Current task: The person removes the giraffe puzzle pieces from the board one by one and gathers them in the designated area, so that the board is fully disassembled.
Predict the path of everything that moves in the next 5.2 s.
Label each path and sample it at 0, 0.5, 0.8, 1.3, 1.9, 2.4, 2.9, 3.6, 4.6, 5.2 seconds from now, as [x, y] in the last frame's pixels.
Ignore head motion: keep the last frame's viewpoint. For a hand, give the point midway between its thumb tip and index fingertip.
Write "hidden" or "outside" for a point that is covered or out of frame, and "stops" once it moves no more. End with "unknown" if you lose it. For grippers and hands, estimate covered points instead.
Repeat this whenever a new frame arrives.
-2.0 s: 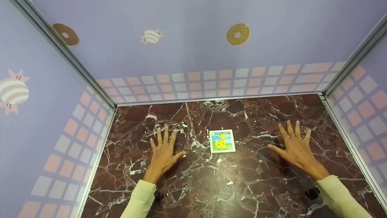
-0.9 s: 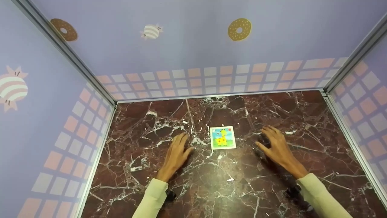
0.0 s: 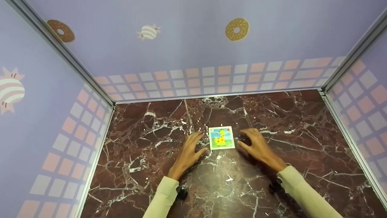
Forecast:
left hand: [203, 139] [208, 138] [207, 137] [209, 137] stops
right hand: [237, 134] [228, 134] [224, 133] [220, 133] [218, 131] [216, 130] [213, 131] [212, 133] [212, 132] [213, 128]

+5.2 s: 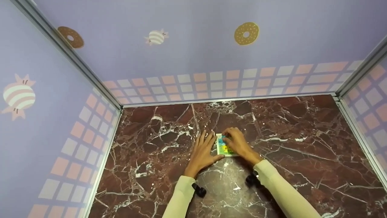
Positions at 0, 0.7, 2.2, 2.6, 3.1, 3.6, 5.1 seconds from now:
blue sky corner puzzle piece: [223, 137] [236, 137] [252, 141] stops
right hand: [220, 134] [233, 133] [250, 135] [250, 135] [244, 133] [231, 135] [223, 136]

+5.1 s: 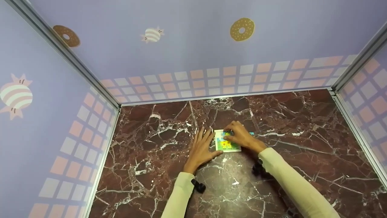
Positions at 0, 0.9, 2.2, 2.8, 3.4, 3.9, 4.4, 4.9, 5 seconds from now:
giraffe head puzzle piece: [226, 134] [227, 134] [231, 133] [243, 131] [257, 135] stops
right hand: [221, 132] [221, 132] [225, 127] [243, 127] [257, 130] stops

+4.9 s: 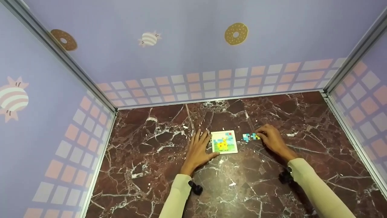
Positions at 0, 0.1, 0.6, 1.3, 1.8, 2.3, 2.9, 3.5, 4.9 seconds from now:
blue corner puzzle piece with red sun: [230, 134] [230, 134] [230, 134] [230, 134] [230, 134] [230, 134] [229, 134] [234, 133] [263, 134]
right hand: [253, 131] [253, 131] [248, 131] [235, 134] [229, 133] [226, 133] [227, 134] [233, 130] [262, 130]

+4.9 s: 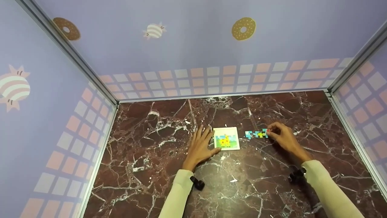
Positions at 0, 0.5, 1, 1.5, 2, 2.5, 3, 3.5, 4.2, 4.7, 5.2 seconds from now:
right hand: [265, 128] [268, 130] [266, 131] [267, 129] [255, 130] [239, 132] [225, 134] [219, 136] stops

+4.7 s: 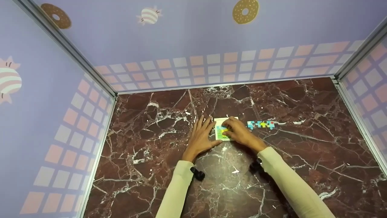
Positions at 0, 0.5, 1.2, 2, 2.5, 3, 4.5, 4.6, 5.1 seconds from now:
blue and green edge puzzle piece: [221, 130] [221, 129] [224, 129] [246, 133] [253, 134] [253, 132] hidden hidden hidden
right hand: [220, 127] [221, 126] [225, 125] [248, 129] [253, 130] [253, 128] [232, 126] [231, 126] [227, 126]

